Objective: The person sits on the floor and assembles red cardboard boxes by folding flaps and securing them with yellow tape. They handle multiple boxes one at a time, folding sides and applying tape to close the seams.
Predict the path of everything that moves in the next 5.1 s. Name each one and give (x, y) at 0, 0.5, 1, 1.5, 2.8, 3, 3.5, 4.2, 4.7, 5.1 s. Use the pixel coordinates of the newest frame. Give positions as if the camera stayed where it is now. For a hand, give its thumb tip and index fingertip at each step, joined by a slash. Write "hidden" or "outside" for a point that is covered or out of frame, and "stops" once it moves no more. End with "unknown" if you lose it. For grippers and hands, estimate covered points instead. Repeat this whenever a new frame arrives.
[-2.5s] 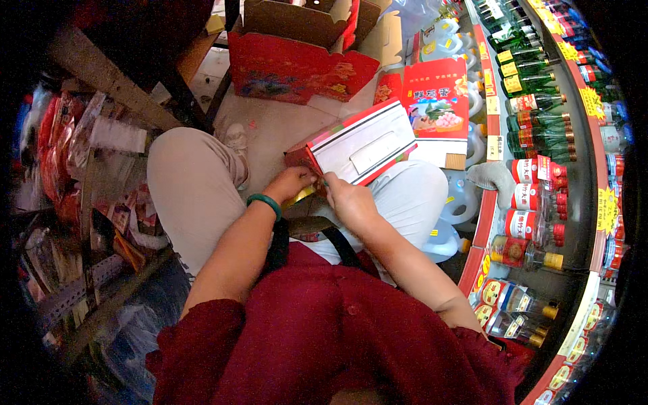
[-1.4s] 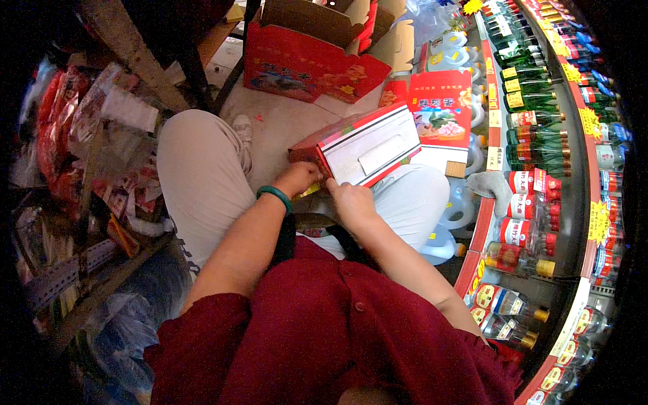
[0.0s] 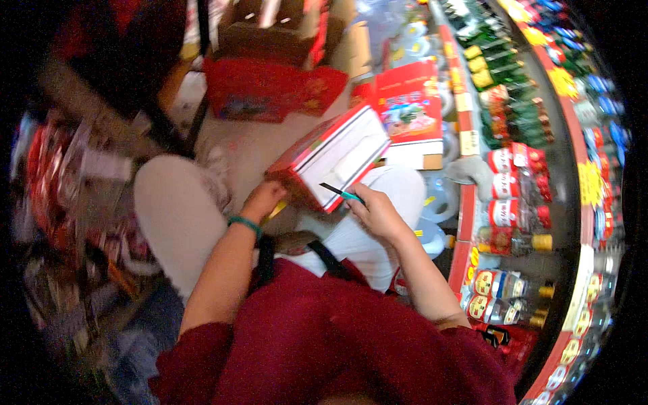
red cardboard gift box: (330, 160) (330, 160) (330, 160) (329, 154) (331, 152) (326, 153) (316, 162) (297, 189) (284, 182) (278, 183)
yellow tape roll: (276, 209) (269, 213) (268, 214) (272, 212) (263, 200) (259, 204) (255, 200) (240, 176) (247, 159) (246, 169)
teal utility knife: (341, 192) (488, 140) hidden hidden hidden hidden hidden hidden hidden hidden
left hand: (283, 193)/(279, 194) (279, 197)/(274, 199) (277, 200)/(273, 201) (279, 197)/(274, 198) (268, 182)/(263, 184) (266, 186)/(262, 190) (256, 178)/(254, 182) (239, 164)/(234, 164) (249, 153)/(245, 153) (246, 158)/(242, 156)
right hand: (351, 203)/(349, 196) (490, 146)/(496, 136) (473, 128)/(476, 120) (308, 188)/(311, 156) (334, 151)/(361, 139) (337, 151)/(358, 141) (370, 115)/(370, 127) (338, 148)/(335, 147) (336, 152)/(339, 150) (330, 136)/(337, 143)

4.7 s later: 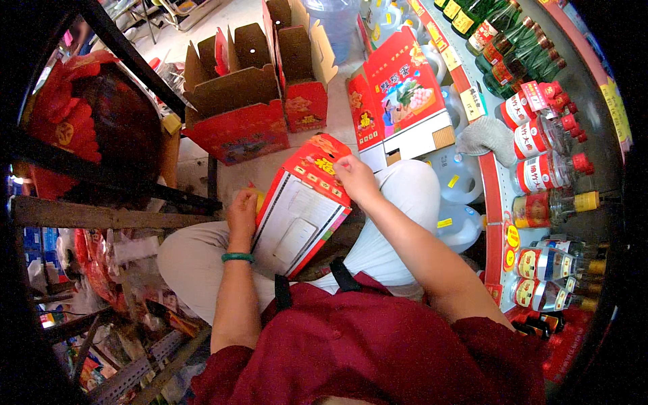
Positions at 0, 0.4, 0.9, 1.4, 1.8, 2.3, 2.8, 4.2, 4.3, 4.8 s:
red cardboard gift box: (302, 208) (302, 207) (302, 196) (295, 199) (295, 196) (299, 141) (259, 147) (249, 150) (246, 147) (244, 148)
yellow tape roll: (256, 200) (260, 208) (259, 207) (258, 205) (255, 207) (215, 204) (207, 214) (234, 206) stops
left hand: (255, 195)/(253, 195) (256, 199)/(253, 198) (250, 205)/(250, 204) (249, 196)/(247, 197) (246, 196)/(246, 197) (203, 196)/(207, 196) (192, 208)/(200, 205) (224, 195)/(228, 197) (225, 196)/(229, 198) (230, 196)/(234, 198)
right hand: (331, 169)/(337, 164) (336, 147)/(347, 150) (338, 138)/(336, 140) (316, 176)/(323, 173) (301, 170)/(309, 163) (274, 148)/(284, 146) (213, 179)/(210, 170) (254, 158)/(250, 155) (248, 155)/(245, 152) (261, 162)/(247, 150)

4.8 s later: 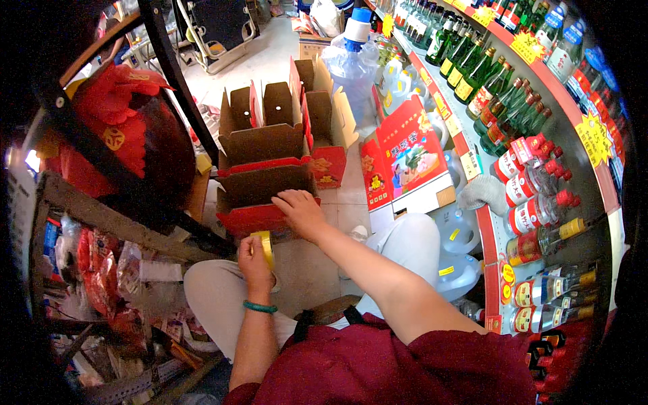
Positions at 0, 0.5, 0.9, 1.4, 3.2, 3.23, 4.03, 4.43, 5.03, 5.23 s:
red cardboard gift box: (265, 198) (261, 167) stops
red cardboard gift box: (407, 164) (407, 164) (407, 164) (407, 164) (397, 161) (396, 160) (421, 120) (393, 208) (375, 223) (378, 223)
yellow tape roll: (263, 250) (286, 253) (291, 262) (291, 250) (262, 199) (262, 200) (266, 207) (269, 211) (292, 215) (311, 224)
left hand: (257, 238)/(260, 241) (282, 239)/(284, 241) (287, 245)/(289, 246) (283, 233)/(285, 235) (255, 180)/(259, 185) (255, 180)/(259, 184) (264, 189)/(264, 189) (273, 193)/(271, 194) (305, 205)/(297, 201) (324, 220)/(314, 211)
right hand: (287, 212)/(277, 199) (328, 244)/(327, 235) (329, 247)/(329, 241) (335, 238)/(335, 232) (418, 190)/(425, 181) (419, 194)/(425, 185) (486, 70)/(482, 62) (430, 120)/(422, 118) (403, 150)/(399, 154) (387, 205)/(398, 187)

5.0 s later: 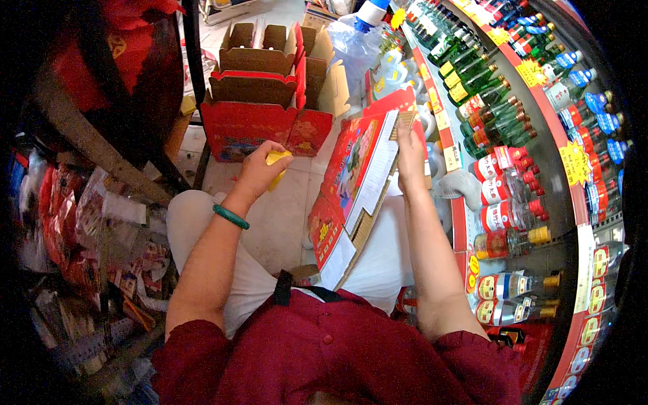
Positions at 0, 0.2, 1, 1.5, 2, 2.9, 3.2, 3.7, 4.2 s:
red cardboard gift box: (356, 192) (361, 192) (368, 196) (376, 202) (339, 198) (304, 180) (315, 179) (305, 194) (311, 191)
yellow tape roll: (276, 167) (294, 180) (343, 204) (314, 181) (262, 217) (251, 217) (258, 214) (249, 216) (255, 209)
left hand: (292, 159)/(284, 154) (309, 178)/(300, 168) (357, 218)/(344, 192) (334, 195)/(325, 176) (273, 228)/(265, 207) (267, 222)/(252, 208) (269, 221)/(256, 206) (263, 223)/(251, 207) (267, 217)/(257, 202)
right hand: (401, 127)/(393, 130) (377, 173)/(388, 160) (363, 225)/(366, 203) (399, 211)/(398, 201) (386, 182)/(379, 179) (327, 159)/(334, 140) (345, 141)/(343, 115) (313, 154)/(309, 149) (316, 178)/(316, 168)

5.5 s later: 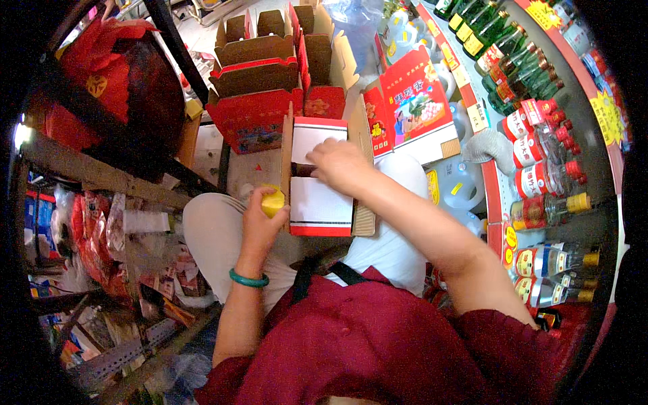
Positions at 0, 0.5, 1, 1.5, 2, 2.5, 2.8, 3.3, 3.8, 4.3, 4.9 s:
yellow tape roll: (271, 202) (274, 199) (278, 210) (281, 183) (282, 186) (294, 169) (289, 172) (280, 170) (280, 170) (284, 172) (281, 132)
left hand: (285, 207)/(271, 192) (289, 207)/(275, 192) (278, 194)/(274, 193) (295, 161)/(282, 162) (295, 167)/(282, 165) (317, 176)/(291, 160) (315, 178)/(288, 162) (323, 182)/(291, 160) (323, 183)/(293, 160) (313, 176)/(288, 163) (314, 129)/(289, 124)
right hand: (324, 172)/(320, 157) (331, 166)/(353, 126) (326, 166)/(323, 141) (341, 162)/(335, 138) (329, 201)/(322, 194) (317, 210)/(315, 204) (365, 170)/(364, 151) (344, 165)/(355, 146) (343, 161)/(352, 143) (336, 164)/(350, 144) (333, 168)/(348, 147)

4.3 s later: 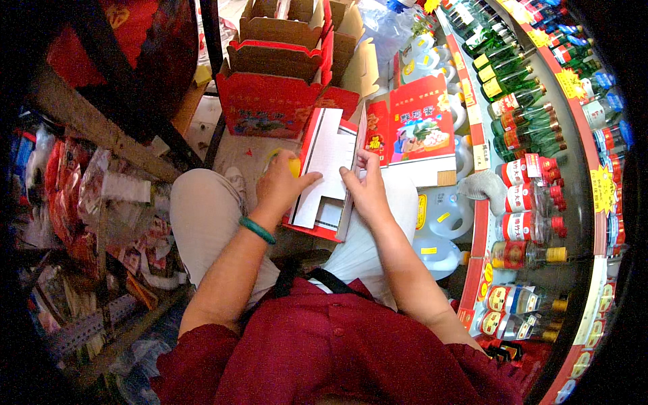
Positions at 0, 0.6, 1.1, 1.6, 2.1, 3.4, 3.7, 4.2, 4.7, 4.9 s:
yellow tape roll: (286, 165) (293, 123) (290, 121) (298, 117) (302, 116) (300, 125) (299, 155) (302, 147) (300, 147) (297, 149)
left hand: (315, 177)/(292, 157) (327, 129)/(301, 117) (337, 126)/(311, 110) (338, 128)/(322, 110) (341, 129)/(328, 111) (320, 123)/(298, 122) (311, 132)/(294, 138) (320, 157)/(298, 138) (315, 158)/(297, 137) (312, 157)/(292, 139)
right hand: (343, 171)/(359, 153) (339, 174)/(357, 156) (341, 178)/(358, 158) (339, 177)/(356, 158) (342, 172)/(358, 154) (332, 182)/(348, 153) (328, 195)/(345, 154) (321, 196)/(339, 155) (319, 197)/(349, 157) (315, 197)/(349, 157)

